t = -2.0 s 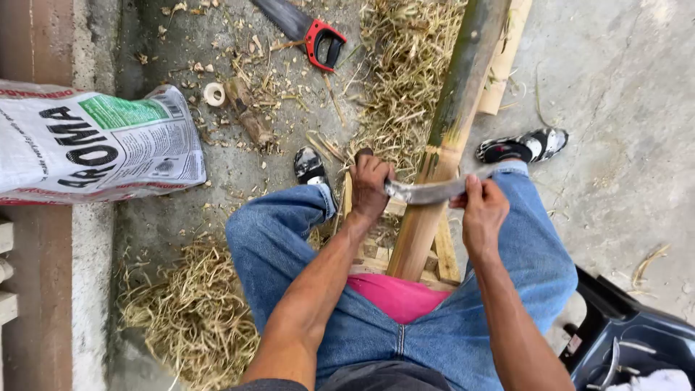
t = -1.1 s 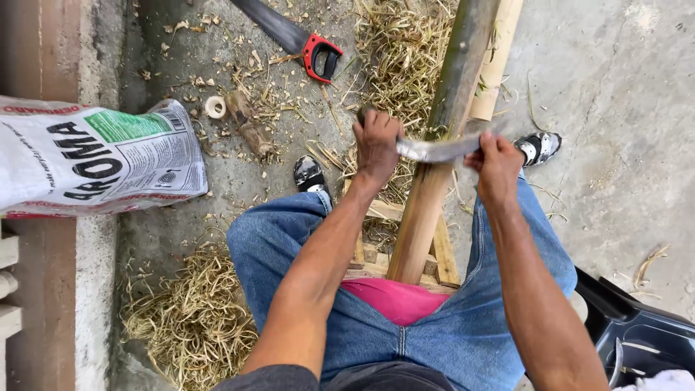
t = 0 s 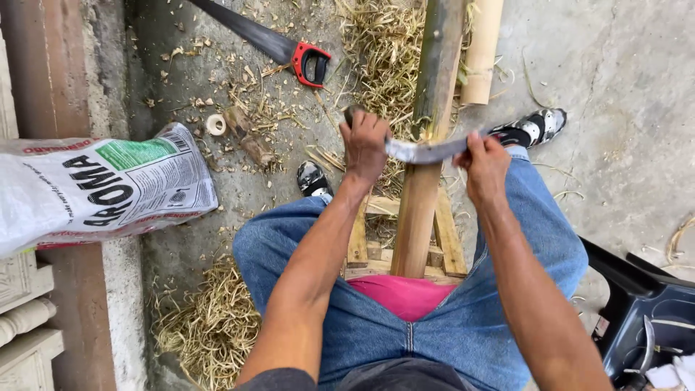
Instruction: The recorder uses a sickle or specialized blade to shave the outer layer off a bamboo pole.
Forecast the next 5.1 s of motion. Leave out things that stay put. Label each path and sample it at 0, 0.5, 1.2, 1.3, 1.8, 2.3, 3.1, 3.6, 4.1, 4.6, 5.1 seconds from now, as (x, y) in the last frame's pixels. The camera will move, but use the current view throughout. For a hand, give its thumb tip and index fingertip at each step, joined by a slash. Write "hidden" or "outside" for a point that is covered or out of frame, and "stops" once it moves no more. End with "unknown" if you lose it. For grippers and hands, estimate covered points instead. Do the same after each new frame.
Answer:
curved sickle blade: (418, 153) (416, 173) (415, 140) (414, 118) (414, 100) (417, 136) (420, 110) (417, 150) (425, 72) (423, 110) (413, 122)
left hand: (389, 129)/(388, 136) (388, 145)/(383, 155) (387, 119)/(385, 126) (385, 99)/(384, 110) (387, 75)/(384, 84) (393, 105)/(387, 113) (399, 78)/(392, 87) (392, 120)/(386, 126) (400, 45)/(394, 55) (401, 71)/(394, 81) (386, 102)/(385, 106)
right hand: (473, 134)/(465, 145) (471, 159)/(462, 166) (472, 110)/(462, 123) (473, 92)/(463, 107) (472, 74)/(465, 87) (476, 115)/(466, 123) (479, 94)/(470, 102) (471, 137)/(462, 143) (486, 58)/(479, 67) (478, 103)/(471, 111) (471, 100)/(463, 111)

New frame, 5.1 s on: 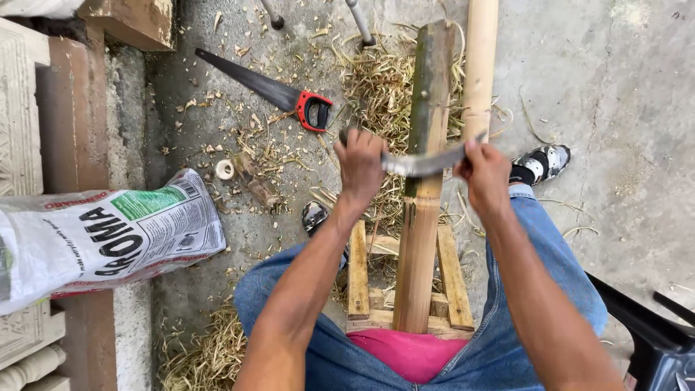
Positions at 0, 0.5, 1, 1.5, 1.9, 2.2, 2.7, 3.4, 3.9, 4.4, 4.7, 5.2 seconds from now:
curved sickle blade: (413, 165) (416, 113) (414, 160) (414, 190) (420, 83) (354, 144) (347, 223) (367, 251) (361, 229) (409, 245) (417, 255) (416, 237)
green partly shaved bamboo pole: (424, 180) (424, 180) (424, 180) (424, 180) (424, 180) (424, 180) (431, 195) (426, 195) (433, 189) (432, 169) stops
left hand: (384, 147)/(383, 151) (387, 97)/(388, 105) (386, 141)/(385, 149) (387, 164)/(385, 168) (386, 59)/(386, 69) (368, 155)/(364, 168) (367, 261)/(368, 265) (374, 262)/(376, 275) (358, 256)/(357, 260) (392, 230)/(383, 233) (395, 232)/(388, 238) (393, 211)/(388, 217)
right hand: (470, 141)/(463, 152) (479, 87)/(470, 98) (470, 125)/(463, 137) (472, 156)/(464, 164) (483, 60)/(477, 69) (452, 168)/(479, 154) (399, 255)/(446, 245) (401, 269)/(417, 247) (408, 260)/(423, 245) (481, 243)/(461, 235) (469, 240)/(458, 251) (469, 218)/(461, 225)

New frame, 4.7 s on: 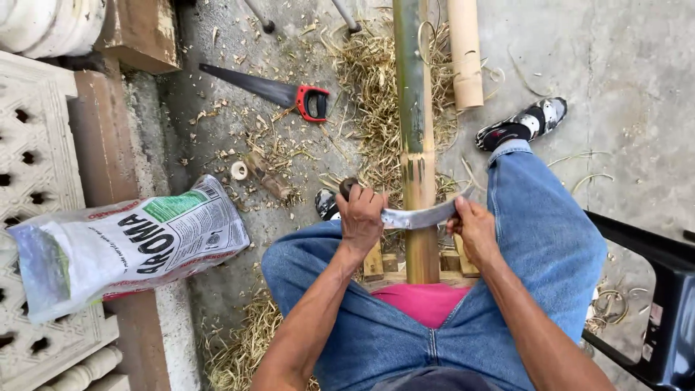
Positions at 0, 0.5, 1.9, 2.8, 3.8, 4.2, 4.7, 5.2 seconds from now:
curved sickle blade: (410, 219) (408, 204) (408, 183) (398, 123) (403, 193) (398, 112) (399, 171) (406, 205)
left hand: (385, 198)/(380, 205) (380, 179)/(377, 185) (383, 161)/(378, 168) (374, 102)/(371, 109) (376, 172)/(372, 183) (366, 100)/(366, 108) (372, 153)/(371, 161) (379, 189)/(377, 198)
right hand: (459, 201)/(451, 213) (456, 181)/(450, 190) (459, 169)/(453, 175) (453, 98)/(446, 108) (456, 170)/(448, 179) (450, 77)/(446, 90) (448, 136)/(441, 149) (452, 176)/(445, 186)

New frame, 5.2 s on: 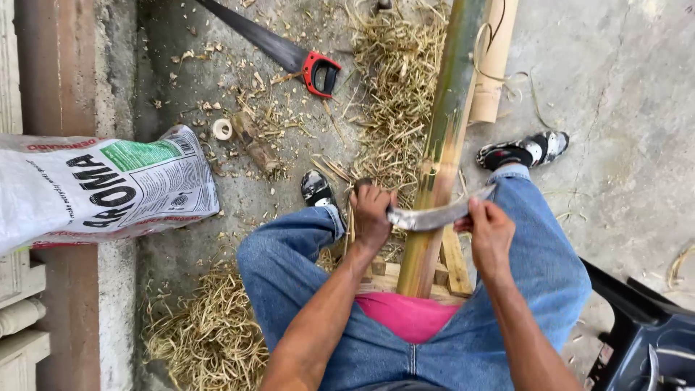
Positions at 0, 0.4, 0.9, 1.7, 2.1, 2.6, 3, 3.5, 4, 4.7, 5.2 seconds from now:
curved sickle blade: (420, 219) (427, 167) (426, 155) (428, 159) (431, 145) (432, 150) (425, 174) (441, 102) (437, 137) (437, 147) (434, 166)
left hand: (397, 197)/(391, 205) (402, 145)/(397, 155) (401, 135)/(398, 143) (405, 131)/(403, 136) (412, 121)/(404, 127) (418, 122)/(411, 129) (415, 141)/(406, 149) (426, 69)/(421, 83) (429, 100)/(418, 111) (426, 112)/(415, 122) (423, 128)/(414, 134)
right hand: (475, 202)/(464, 208) (485, 142)/(473, 151) (485, 127)/(476, 142) (487, 145)/(476, 151) (490, 129)/(480, 137) (493, 139)/(484, 143) (482, 164)/(474, 173) (501, 89)/(493, 98) (492, 133)/(484, 140) (491, 144)/(482, 155) (484, 163)/(476, 172)

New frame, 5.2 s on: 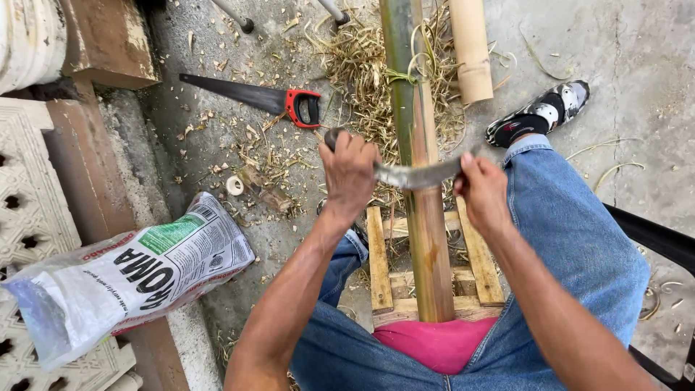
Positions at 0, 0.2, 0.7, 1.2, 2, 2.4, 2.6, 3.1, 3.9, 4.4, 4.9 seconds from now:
curved sickle blade: (405, 177) (406, 168) (403, 120) (405, 126) (398, 159) (393, 100) (400, 178) (391, 89) (392, 103) (393, 126) (401, 177)
left hand: (375, 146)/(369, 155) (376, 136)/(370, 146) (374, 94)/(367, 105) (374, 87)/(366, 102) (372, 136)/(368, 148) (364, 91)/(363, 99) (374, 157)/(370, 170) (364, 78)/(364, 96) (364, 94)/(366, 107) (366, 114)/(366, 128) (375, 156)/(373, 169)
right hand: (465, 154)/(459, 165) (469, 149)/(461, 160) (463, 98)/(459, 106) (464, 110)/(457, 122) (463, 123)/(456, 137) (455, 49)/(449, 65) (456, 129)/(453, 148) (449, 30)/(444, 48) (440, 36)/(438, 62) (437, 67)/(438, 91) (455, 132)/(451, 148)

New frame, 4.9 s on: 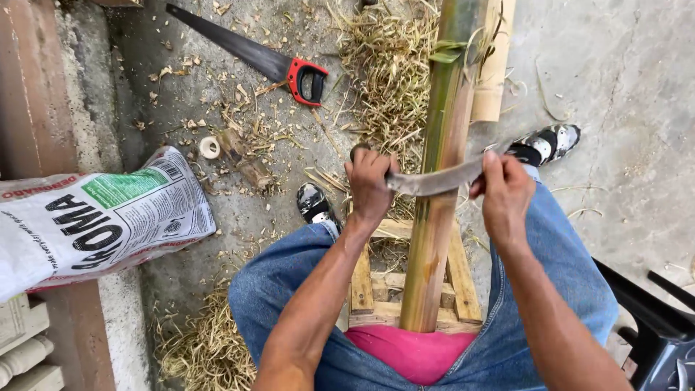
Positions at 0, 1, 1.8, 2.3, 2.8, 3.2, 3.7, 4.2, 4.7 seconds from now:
curved sickle blade: (421, 185) (427, 154) (306, 223) (315, 267) (310, 261) (309, 250) (306, 255) (334, 264) (418, 271)
green partly shaved bamboo pole: (442, 166) (442, 166) (449, 177) (456, 194) (454, 205) (448, 189) (442, 199) (447, 202) (440, 208)
left hand: (397, 157)/(390, 169) (402, 124)/(394, 136) (286, 219)/(281, 234) (290, 266)/(288, 274) (284, 268)/(280, 270) (288, 258)/(282, 256) (285, 264)/(279, 263) (316, 257)/(306, 262) (402, 258)/(392, 259)
right hand: (492, 154)/(480, 169) (499, 128)/(488, 145) (413, 253)/(460, 227) (424, 252)/(469, 240) (413, 256)/(456, 246) (414, 255)/(456, 235) (411, 259)/(432, 239) (414, 257)/(439, 243) (479, 247)/(469, 254)

